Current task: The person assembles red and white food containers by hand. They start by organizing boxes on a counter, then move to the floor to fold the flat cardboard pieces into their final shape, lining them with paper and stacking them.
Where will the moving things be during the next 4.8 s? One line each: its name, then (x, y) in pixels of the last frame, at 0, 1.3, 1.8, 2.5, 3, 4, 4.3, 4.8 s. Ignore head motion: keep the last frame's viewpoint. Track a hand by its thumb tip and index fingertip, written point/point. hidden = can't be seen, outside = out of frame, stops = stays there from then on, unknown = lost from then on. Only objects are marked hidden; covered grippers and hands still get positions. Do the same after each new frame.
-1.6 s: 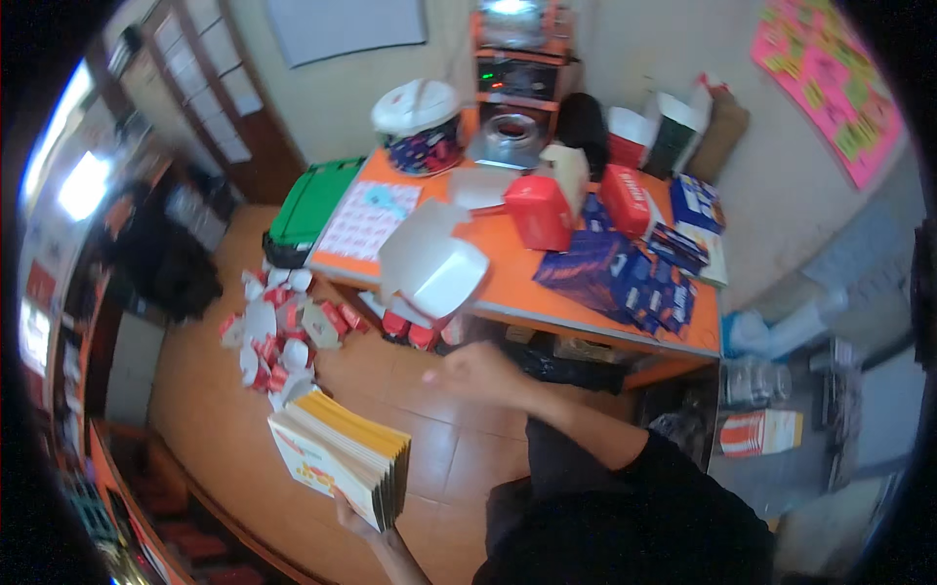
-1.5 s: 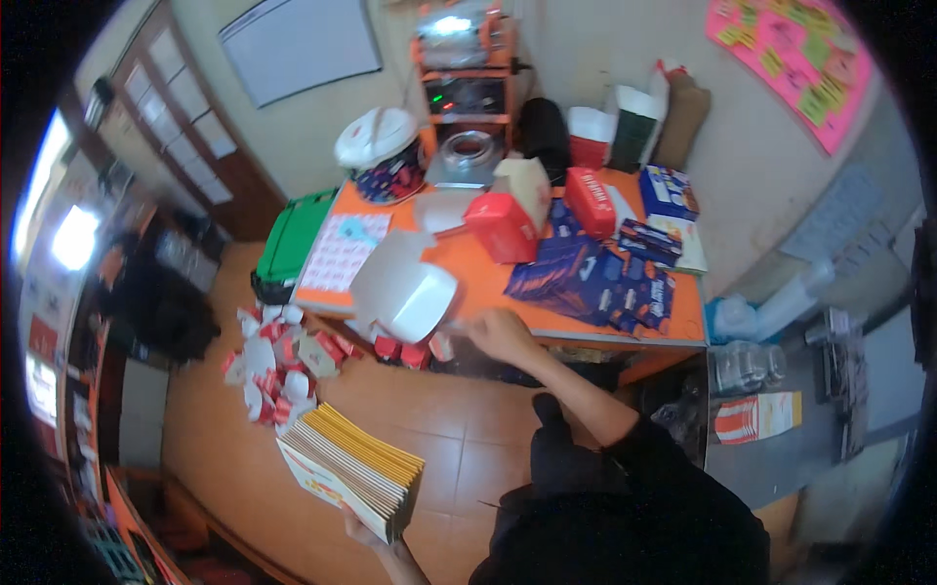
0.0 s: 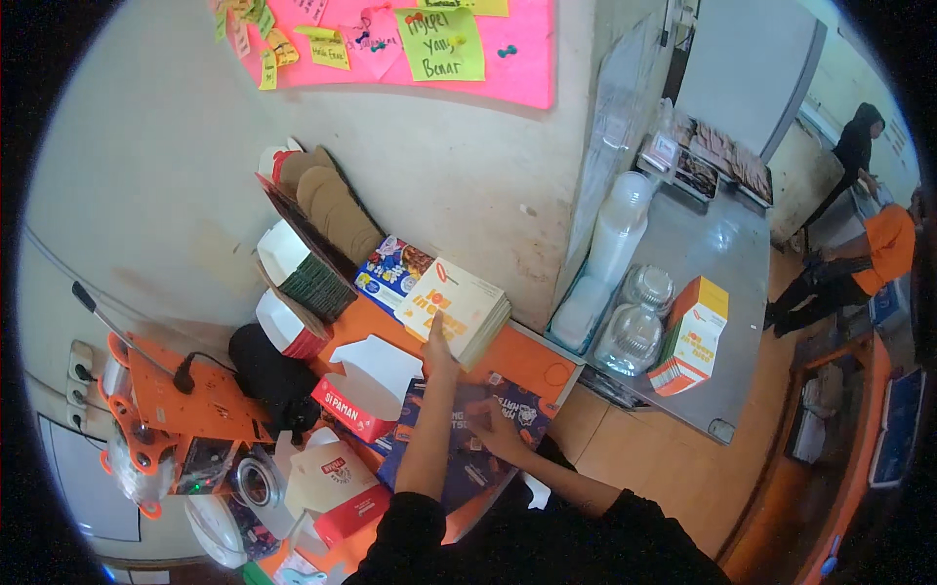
stack of purple Mang Katsu flat boxes: (490, 427) (490, 427) (490, 427) (490, 427) (496, 429) (487, 426) (465, 446) (475, 432)
purple Mang Katsu flat box: (439, 407) (439, 407) (439, 407) (456, 398) (449, 390) (399, 347) stops
left hand: (439, 312)/(441, 317) (404, 293)/(381, 295) (434, 286)/(415, 295) (427, 375)/(410, 366) (451, 412)/(444, 417) (397, 418)/(381, 415) (436, 485)/(393, 512) (452, 480)/(413, 486)
right hand: (469, 424)/(477, 408) (492, 401)/(500, 389) (449, 307)/(476, 322) (545, 393)/(550, 377) (532, 416)/(539, 401) (527, 420)/(534, 407) (501, 441)/(506, 414) (500, 429)/(499, 416)

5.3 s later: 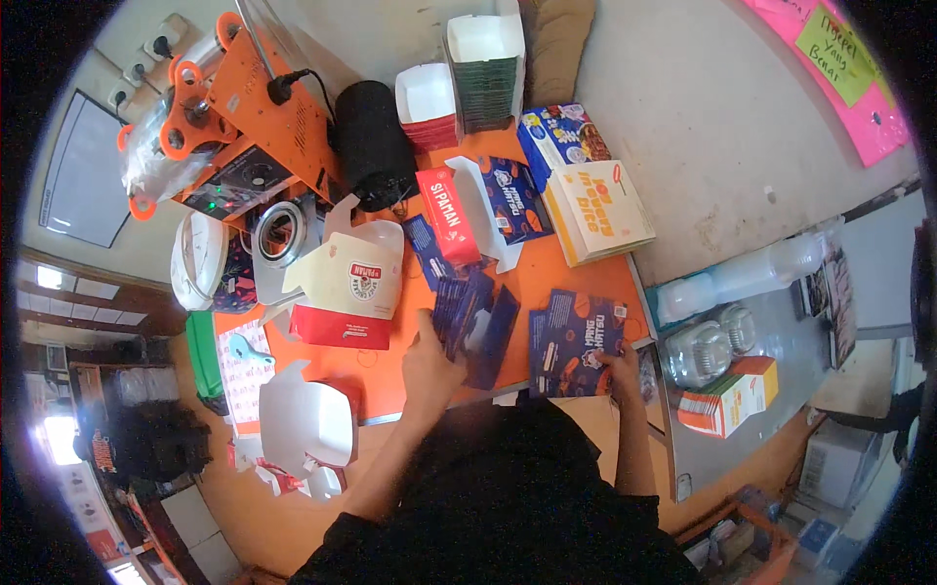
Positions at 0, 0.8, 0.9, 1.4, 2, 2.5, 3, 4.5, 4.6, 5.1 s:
stack of purple Mang Katsu flat boxes: (577, 345) (624, 339) (629, 336) (492, 333) (464, 348) (417, 388) (440, 362) (466, 363) stops
small bunch of purple flat boxes: (474, 326) (505, 327) (499, 344) (488, 384) hidden hidden hidden hidden hidden hidden
purple Mang Katsu flat box: (429, 249) (429, 249) (429, 249) (429, 249) (429, 249) (437, 250) (451, 276) (469, 292) (465, 287) (423, 270)
left hand: (459, 352)/(433, 320) (470, 368)/(497, 333) (473, 378)/(506, 363) (456, 399)/(454, 371) (472, 361)/(475, 359) (422, 410)/(417, 395) (442, 373)/(428, 362) (488, 214)/(491, 212) (489, 214)/(491, 212) (375, 302)/(380, 288)
right hand: (597, 353)/(602, 340) (642, 352)/(650, 339) (645, 351)/(650, 335) (517, 331)/(509, 311) (487, 332)/(478, 317) (443, 301)/(436, 286) (486, 299)/(489, 277) (506, 348)/(506, 333) (513, 346)/(516, 330) (525, 284)/(523, 276)

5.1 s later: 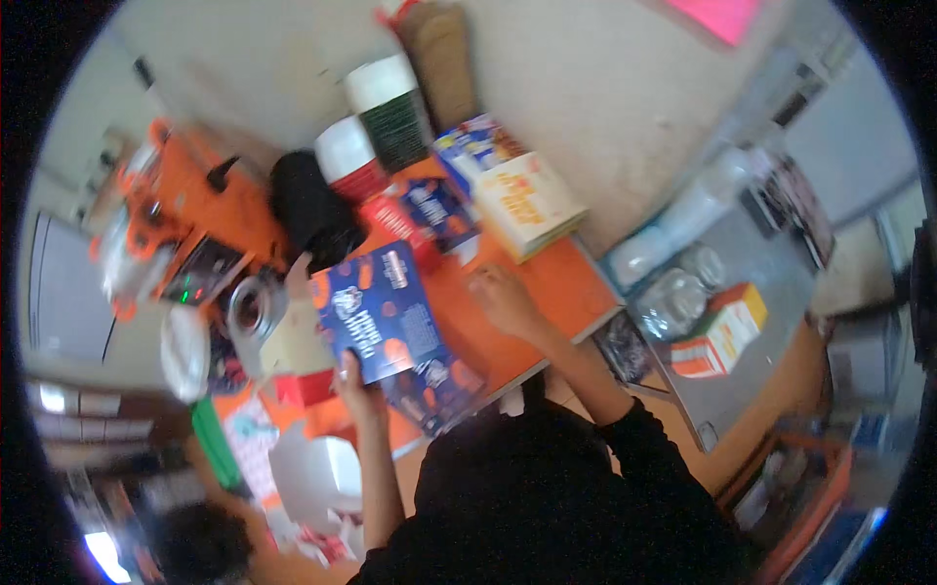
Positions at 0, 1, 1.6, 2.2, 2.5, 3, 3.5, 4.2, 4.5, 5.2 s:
stack of purple Mang Katsu flat boxes: (436, 392) (439, 380) (425, 358) (444, 360) (446, 364) (502, 324) (575, 280) (578, 288) (576, 286) (578, 278)
left hand: (346, 353)/(348, 339) (433, 394)/(412, 380) (443, 394)/(369, 348) (436, 395)/(431, 370) (416, 395)/(429, 383) (464, 349)/(478, 346) (573, 302)/(578, 303) (573, 309)/(575, 300) (578, 292)/(578, 289) (566, 271)/(580, 273)
right hand: (473, 295)/(470, 288) (455, 382)/(449, 349) (463, 379)/(447, 317) (486, 387)/(475, 353) (564, 320)/(582, 290) (495, 360)/(492, 334) (596, 328)/(604, 319) (590, 315)/(595, 311) (588, 315)/(593, 310) (584, 312)/(611, 318)

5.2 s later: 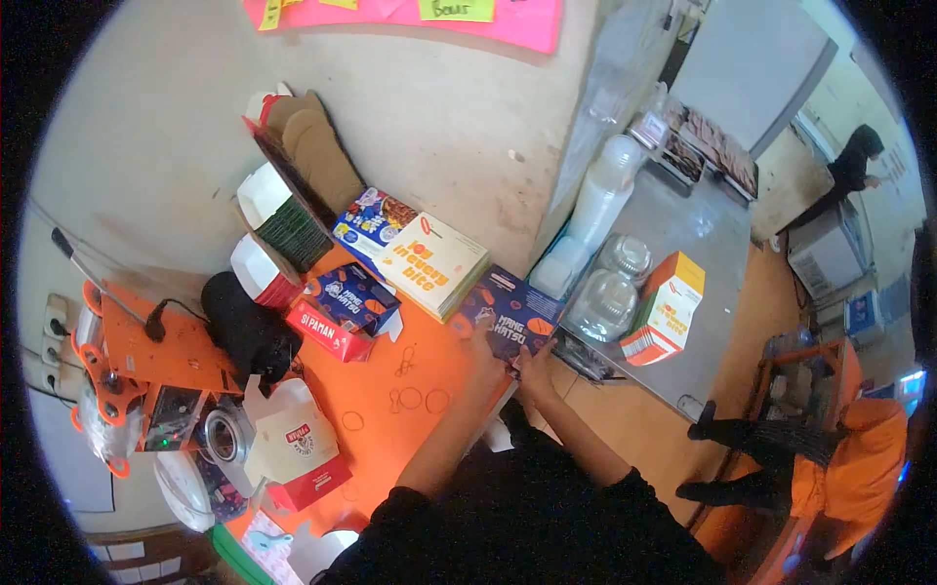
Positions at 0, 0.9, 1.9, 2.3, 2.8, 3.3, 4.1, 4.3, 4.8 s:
stack of purple Mang Katsu flat boxes: (507, 314) (499, 319) (503, 325) (505, 327) (515, 327) (507, 322) (523, 300) (520, 327) (515, 320)
purple Mang Katsu flat box: (353, 298) (353, 298) (353, 298) (353, 298) (353, 298) (353, 309) (464, 335) (518, 324) (515, 320)
left hand: (490, 315)/(506, 311) (369, 198)/(376, 213) (374, 203)/(379, 211) (379, 213)/(371, 217) (395, 204)/(368, 209) (356, 326)/(314, 302) (453, 368)/(431, 352) (505, 368)/(488, 353) (501, 336)/(461, 327)
right hand: (523, 344)/(554, 339) (568, 364)/(570, 361) (520, 341)/(526, 345) (528, 342)/(529, 344) (548, 340)/(554, 337) (535, 345)/(539, 333) (504, 341)/(515, 329) (559, 324)/(559, 324) (547, 323)/(562, 335)

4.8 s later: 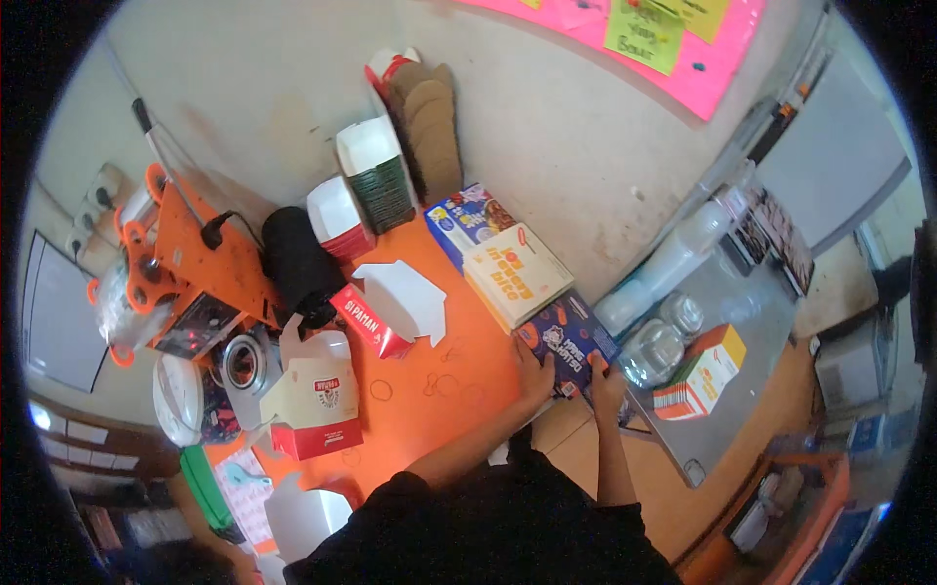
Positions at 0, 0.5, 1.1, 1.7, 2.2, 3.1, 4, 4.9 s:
red and white Si Paman box: (385, 310) (382, 311) (451, 303) (483, 296) (487, 318) (421, 277) (415, 299) (410, 294)
red and white Si Paman box: (315, 405) (315, 405) (315, 405) (322, 463) (408, 430) (389, 486) (389, 486) (429, 380)
red and white food box: (318, 348) (318, 348) (318, 348) (318, 348) (318, 348) (332, 375) (300, 403) (330, 471)
left hand: (549, 354)/(514, 334) (443, 338)/(418, 314) (460, 401)/(428, 379) (369, 472)/(350, 453) (477, 439)/(461, 416) (373, 423)/(359, 408) (302, 451)/(309, 445) (349, 514)/(355, 522)
right hand: (596, 354)/(603, 369) (625, 348)/(622, 363) (482, 336)/(496, 316) (503, 318)/(499, 309) (522, 316)/(517, 307) (459, 302)/(459, 310) (446, 298)/(459, 291) (463, 373)/(472, 391)

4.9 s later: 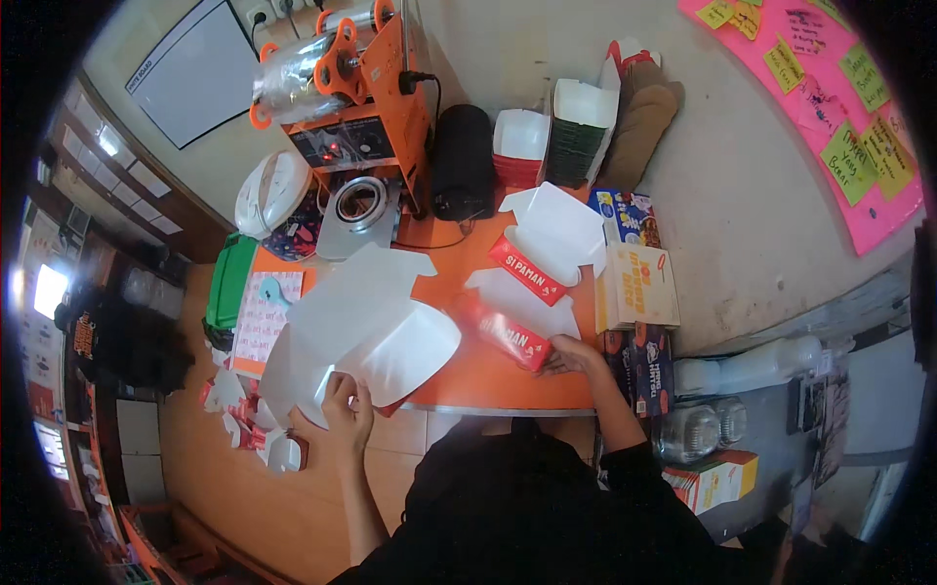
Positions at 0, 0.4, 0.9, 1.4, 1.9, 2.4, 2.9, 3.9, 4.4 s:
red and white Si Paman box: (512, 322) (507, 375) (471, 360) (485, 360) (486, 351) (487, 352) (492, 351) (470, 347) (468, 346)
red and white food box: (384, 333) (405, 358) (461, 377) (475, 370) (474, 359) (475, 359) (482, 358) (468, 352) (466, 351)
left hand: (360, 385)/(358, 395) (370, 392)/(375, 372) (447, 382)/(442, 360) (448, 394)/(443, 364) (462, 394)/(449, 367) (465, 399)/(449, 363) (470, 400)/(452, 364) (427, 345)/(422, 353) (434, 373)/(424, 355)
right hand: (537, 338)/(531, 359) (527, 417)/(509, 391) (516, 365)/(509, 354) (532, 355)/(532, 341) (455, 386)/(461, 371) (452, 374)/(457, 364) (452, 375)/(452, 357) (515, 335)/(520, 339) (566, 271)/(573, 271)

